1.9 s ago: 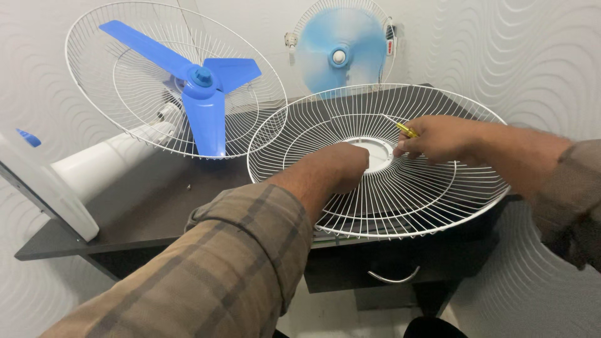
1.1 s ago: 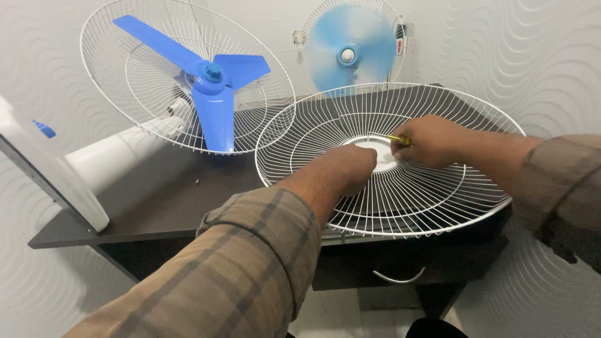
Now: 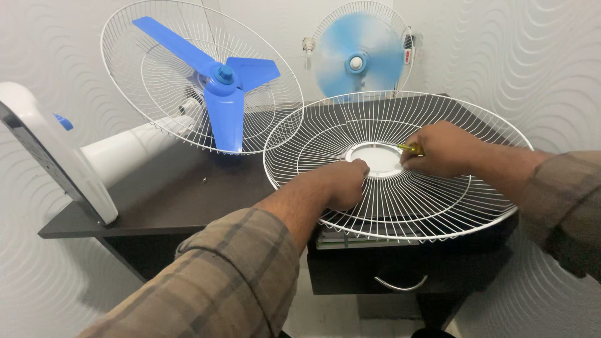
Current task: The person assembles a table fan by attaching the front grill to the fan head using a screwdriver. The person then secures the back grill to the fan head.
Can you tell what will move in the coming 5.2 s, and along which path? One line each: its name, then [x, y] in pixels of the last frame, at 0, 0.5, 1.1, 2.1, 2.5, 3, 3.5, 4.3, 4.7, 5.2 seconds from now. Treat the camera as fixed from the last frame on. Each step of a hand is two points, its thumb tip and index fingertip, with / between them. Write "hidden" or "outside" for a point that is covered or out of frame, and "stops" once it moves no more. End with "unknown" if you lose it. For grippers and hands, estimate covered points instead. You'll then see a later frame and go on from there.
yellow-handled screwdriver: [407, 147] [415, 141] [413, 145] [400, 152] [404, 150] [415, 135] [397, 149] [412, 132] [423, 116] [420, 106]
right hand: [407, 170]/[407, 166] [410, 168]/[408, 168] [408, 167]/[408, 166] [404, 166]/[407, 163] [403, 168]/[414, 167] [406, 159]/[408, 154] [404, 168]/[406, 164] [405, 140]/[415, 137] [441, 112]/[421, 111] [417, 114]/[415, 118]

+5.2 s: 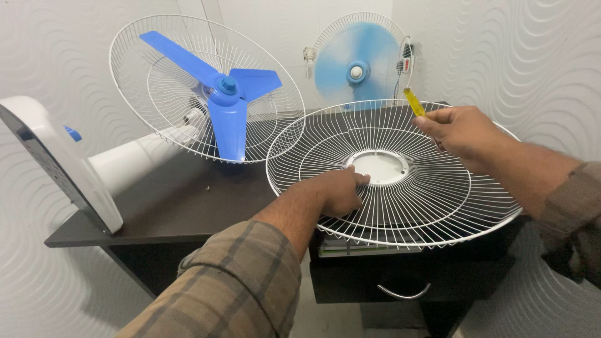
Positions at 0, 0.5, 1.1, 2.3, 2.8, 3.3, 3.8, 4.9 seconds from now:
yellow-handled screwdriver: [421, 115] [428, 120] [417, 126] [410, 136] [409, 138] [413, 141] [411, 141] [410, 137]
right hand: [418, 122]/[416, 127] [419, 130]/[417, 125] [415, 139]/[426, 91] [408, 148]/[409, 99] [412, 122]/[404, 101] [415, 118]/[422, 103] [412, 121]/[416, 107] [404, 116]/[399, 100]

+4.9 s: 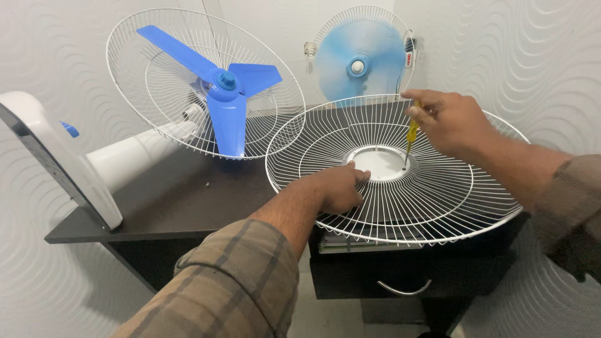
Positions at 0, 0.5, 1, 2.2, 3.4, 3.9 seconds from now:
yellow-handled screwdriver: [411, 134] [413, 136] [418, 135] [415, 135] [414, 135] [432, 130]
right hand: [406, 113]/[401, 97] [407, 119]/[412, 105] [424, 118]/[422, 110] [413, 119]/[417, 106] [410, 121]/[434, 109] [442, 106]/[456, 105]

